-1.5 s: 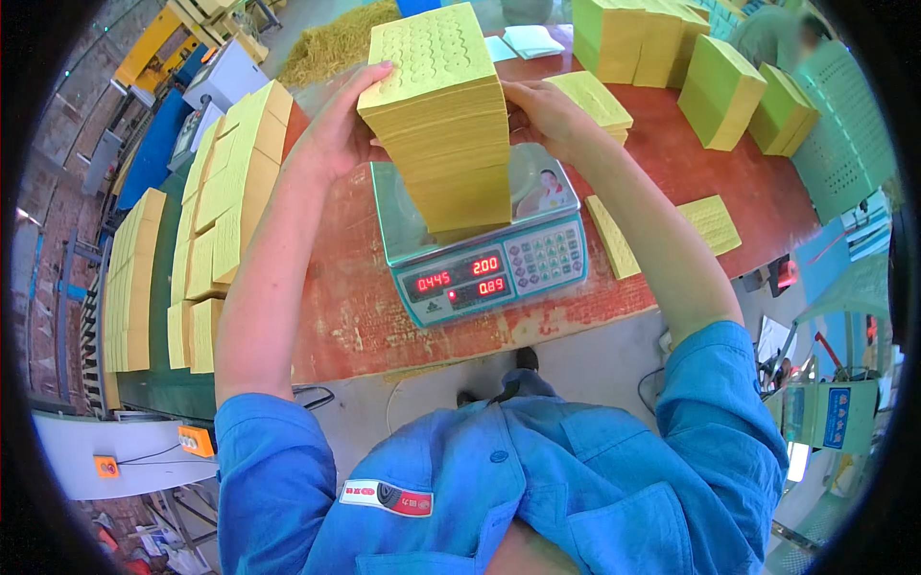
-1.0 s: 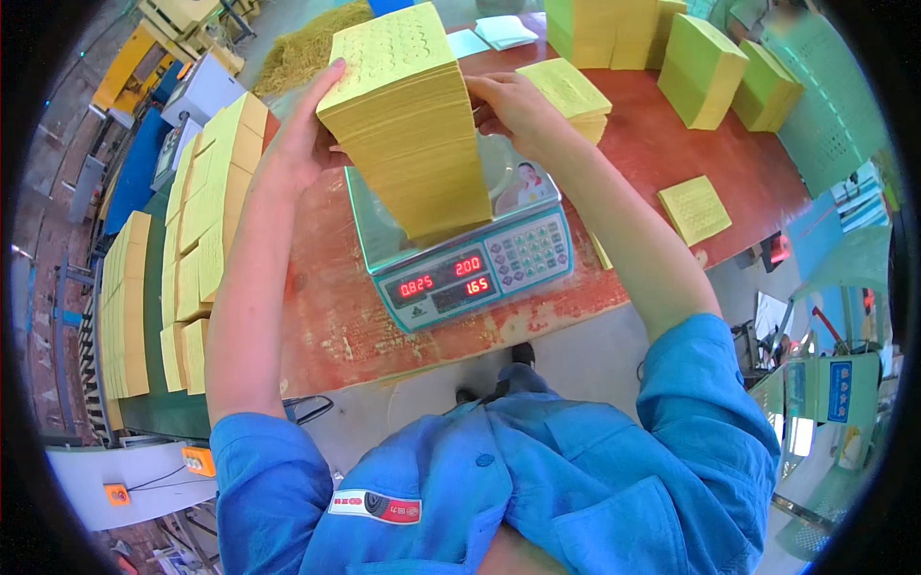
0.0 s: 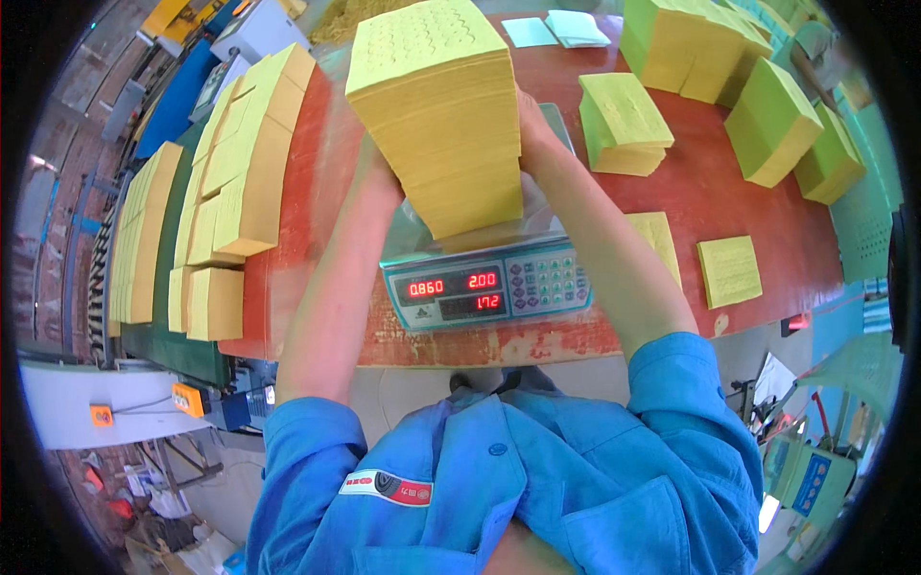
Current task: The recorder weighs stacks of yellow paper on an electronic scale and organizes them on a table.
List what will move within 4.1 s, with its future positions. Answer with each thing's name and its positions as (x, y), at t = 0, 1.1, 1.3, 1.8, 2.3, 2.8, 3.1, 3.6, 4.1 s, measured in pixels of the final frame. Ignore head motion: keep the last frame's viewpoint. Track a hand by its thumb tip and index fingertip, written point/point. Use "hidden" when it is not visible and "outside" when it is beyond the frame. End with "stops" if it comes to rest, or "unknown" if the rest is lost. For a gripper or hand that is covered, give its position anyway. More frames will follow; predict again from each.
tall yellow paper stack: (439, 122) (469, 163) stops
thin sheaf of yellow paper: hidden (648, 257) (648, 257) (648, 257) (646, 255) (655, 258) (658, 294) (480, 14) (438, 17)
left hand: (405, 101)/(417, 98) (369, 359)/(383, 364) (459, 374)/(468, 380) (643, 308)/(650, 294) (642, 297)/(645, 283) (642, 300)/(642, 296) (640, 328)/(626, 300) (407, 21)/(410, 57) (375, 21)/(357, 48)
right hand: (494, 64)/(466, 74) (635, 368)/(623, 356) (644, 365)/(632, 354) (698, 370)/(687, 365) (693, 369)/(680, 366) (696, 318)/(678, 315) (675, 310)/(668, 293) (602, 9)/(572, 9) outside

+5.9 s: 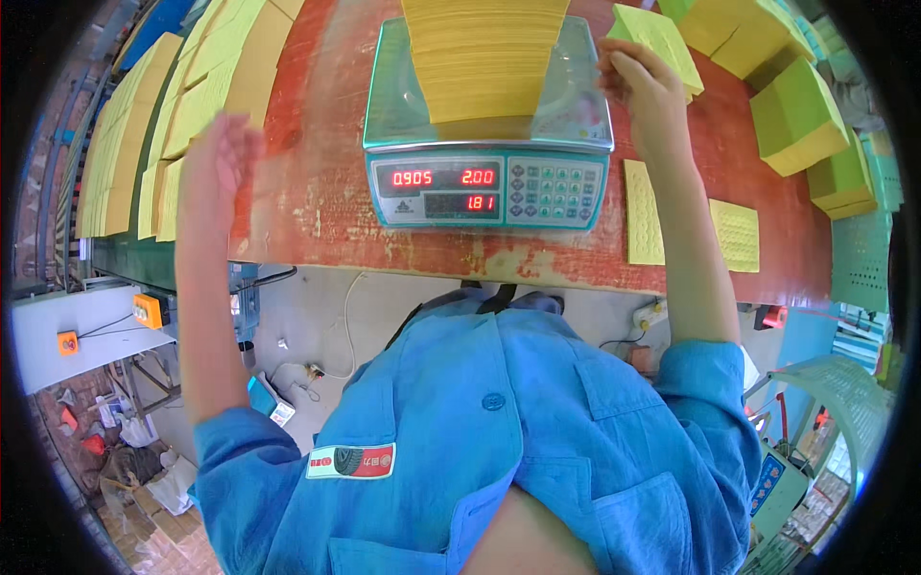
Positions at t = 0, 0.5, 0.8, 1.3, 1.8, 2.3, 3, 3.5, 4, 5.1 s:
tall yellow paper stack: (482, 57) (430, 38) (418, 34) (508, 140) (774, 172) (798, 204) (810, 214) (802, 198) (819, 217) (826, 170)
left hand: (223, 118)/(247, 118) outside outside (399, 66)/(421, 48) (702, 133)/(697, 123) (777, 173)/(773, 160) (818, 175)/(813, 160) (821, 170)/(810, 162) (843, 221)/(827, 214) (831, 261)/(831, 228)
right hand: (620, 57)/(604, 45) (530, 26)/(510, 29) (538, 165)/(518, 157) (626, 208)/(585, 185) (817, 258)/(829, 237) (809, 261)/(819, 247) (822, 263)/(813, 246) (806, 244)/(790, 234) (786, 265)/(803, 270) (812, 208)/(811, 204)

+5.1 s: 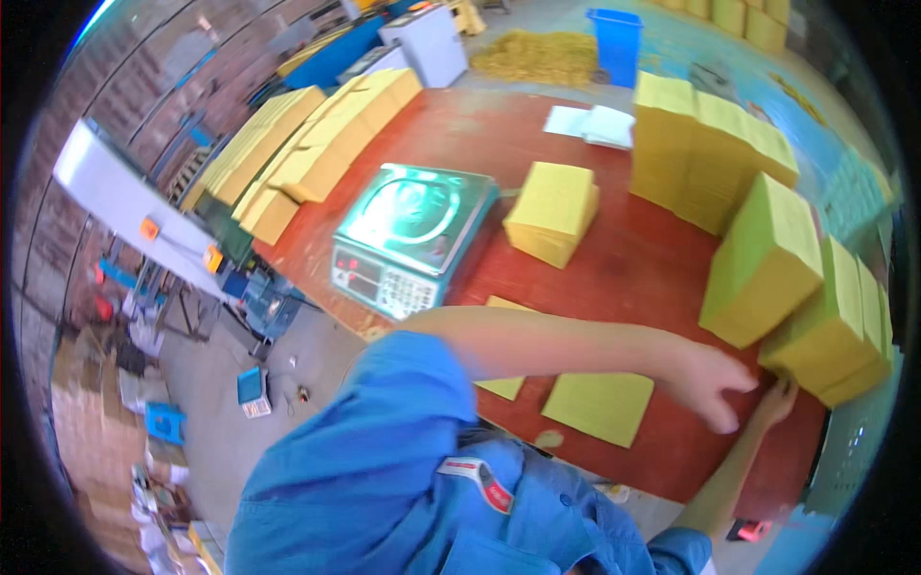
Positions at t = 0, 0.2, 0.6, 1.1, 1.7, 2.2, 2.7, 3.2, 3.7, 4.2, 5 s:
yellow paper block: (309, 172) (309, 172) (296, 184) (312, 205) (261, 273) (352, 199) (343, 231) stops
yellow paper block: hidden (323, 147) (323, 147) (323, 147) (323, 147) (323, 147) (330, 148) (305, 240) (280, 272) (263, 263) (313, 169)
left hand: (719, 431)/(749, 388) (416, 253)/(424, 257) (299, 190)/(283, 177) (319, 215)/(316, 186) (249, 293)/(272, 284) (335, 214)/(366, 210) (343, 140)/(330, 126) (295, 260)/(311, 227) (253, 283)/(280, 280) (231, 285)/(243, 265) (305, 142)/(343, 146)
right hand: (786, 376)/(788, 372) (776, 358)/(773, 348) (354, 326)/(349, 322) (310, 339)/(315, 335) (269, 319)/(273, 278) (359, 225)/(362, 183) (289, 242)/(289, 215) (307, 229)/(317, 204) (285, 282)/(300, 260) (284, 279)/(312, 267) (380, 156)/(381, 168)

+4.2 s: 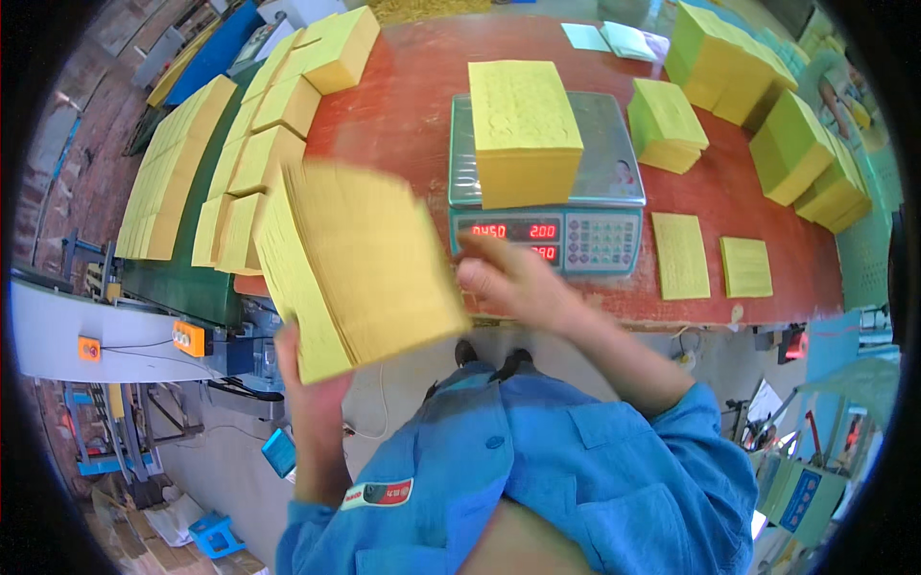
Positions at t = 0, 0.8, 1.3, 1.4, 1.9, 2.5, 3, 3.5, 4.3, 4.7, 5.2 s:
yellow paper block: (524, 132) (524, 132) (524, 132) (524, 132) (524, 132) (524, 132) (524, 132) (524, 132) (514, 169) (651, 229) (810, 251)
yellow paper block: (360, 270) (518, 70) (523, 73) (517, 73) (515, 105) (515, 105) (515, 105) (515, 105) (485, 88) (623, 196) (802, 226)
left hand: (328, 337)/(322, 291) (474, 29)/(479, 51) (471, 28)/(468, 54) (436, 42)/(451, 67) (356, 142)/(368, 135) (342, 296)/(352, 291) (415, 239)/(427, 243) outside/(467, 21) (416, 64)/(430, 72) (541, 165)/(546, 152) (767, 208)/(768, 201)
right hand: (461, 272)/(466, 240) (564, 63)/(547, 80) (569, 64)/(549, 77) (574, 66)/(554, 78) (644, 115)/(620, 103) (634, 324)/(620, 314) (610, 336)/(601, 323) (618, 137)/(598, 129) (562, 211)/(531, 216) (686, 261)/(668, 238) (814, 286)/(822, 266)

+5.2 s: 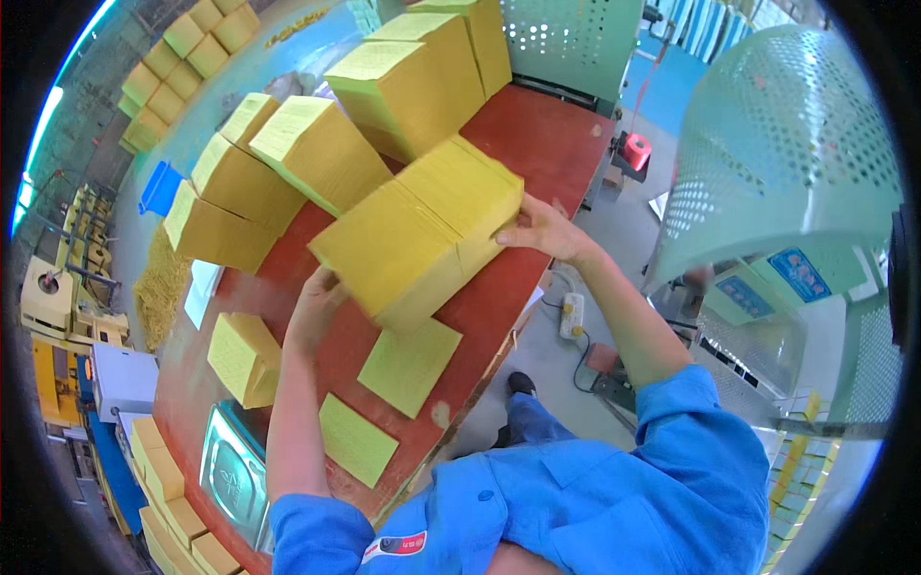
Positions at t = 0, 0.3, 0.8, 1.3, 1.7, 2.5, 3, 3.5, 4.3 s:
yellow paper block: (463, 198) (477, 172) (425, 238) (307, 289) (314, 265) (332, 220) (314, 217) stops
yellow paper block: (377, 263) (406, 231) (320, 295) (240, 270) (258, 231) (282, 175) (285, 184) stops
yellow paper block: (161, 478) (161, 478) (161, 478) (161, 478) (161, 478) (161, 478) (161, 478) (161, 478) (182, 464)
left hand: (356, 281)/(358, 261) (376, 247)/(375, 230) (284, 290)/(297, 290) (209, 282)/(230, 280) (232, 242)/(265, 243) (234, 188)/(278, 186) (213, 510)/(225, 499) (184, 508)/(172, 508) (155, 433)/(145, 427)
right hand: (498, 241)/(492, 188) (510, 207)/(507, 169) (452, 255)/(448, 234) (318, 249)/(320, 268) (370, 262)/(370, 256) (391, 239)/(384, 226) (286, 319)/(277, 315) outside outside/(307, 566)

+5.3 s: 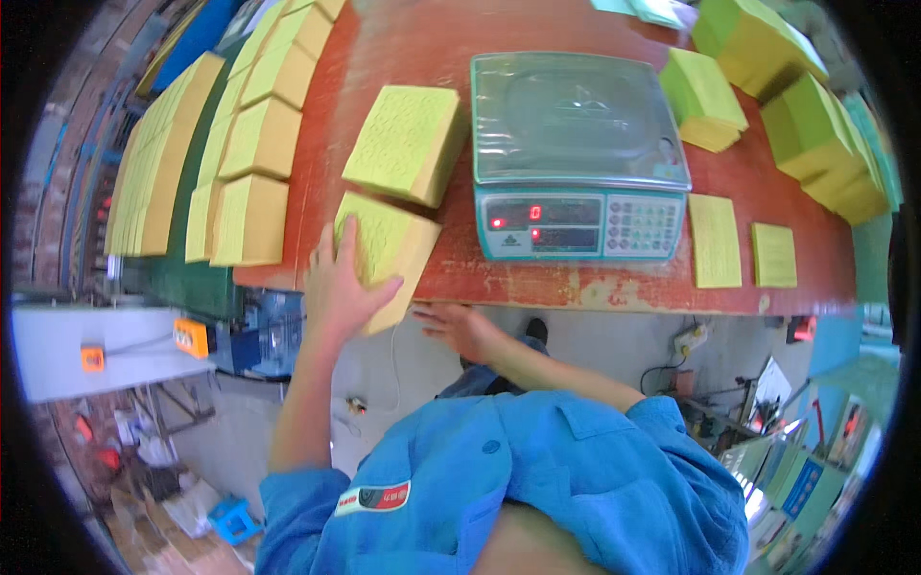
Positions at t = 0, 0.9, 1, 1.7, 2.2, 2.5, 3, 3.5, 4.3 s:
yellow paper block: (386, 259) (592, 102) (589, 104) (602, 88) (602, 88) (602, 88) (602, 88) (602, 88) (563, 133)
yellow paper block: (407, 142) (407, 142) (407, 142) (392, 241) (353, 270) (347, 291) (490, 69) (581, 26) (572, 60)
left hand: (395, 287)/(348, 223) (488, 109)/(550, 114) (477, 117)/(541, 124) (373, 270)/(397, 202) (307, 294)/(341, 278) (326, 307)/(340, 282) (345, 45)/(404, 23) outside (490, 47)/(518, 42)
right hand: (436, 311)/(419, 303) (597, 132)/(610, 61) (595, 141)/(604, 68) (426, 213)/(406, 144) (371, 259)/(385, 232) (370, 293)/(388, 258) (619, 98)/(581, 104) (639, 48)/(620, 56) (636, 41)/(596, 42)

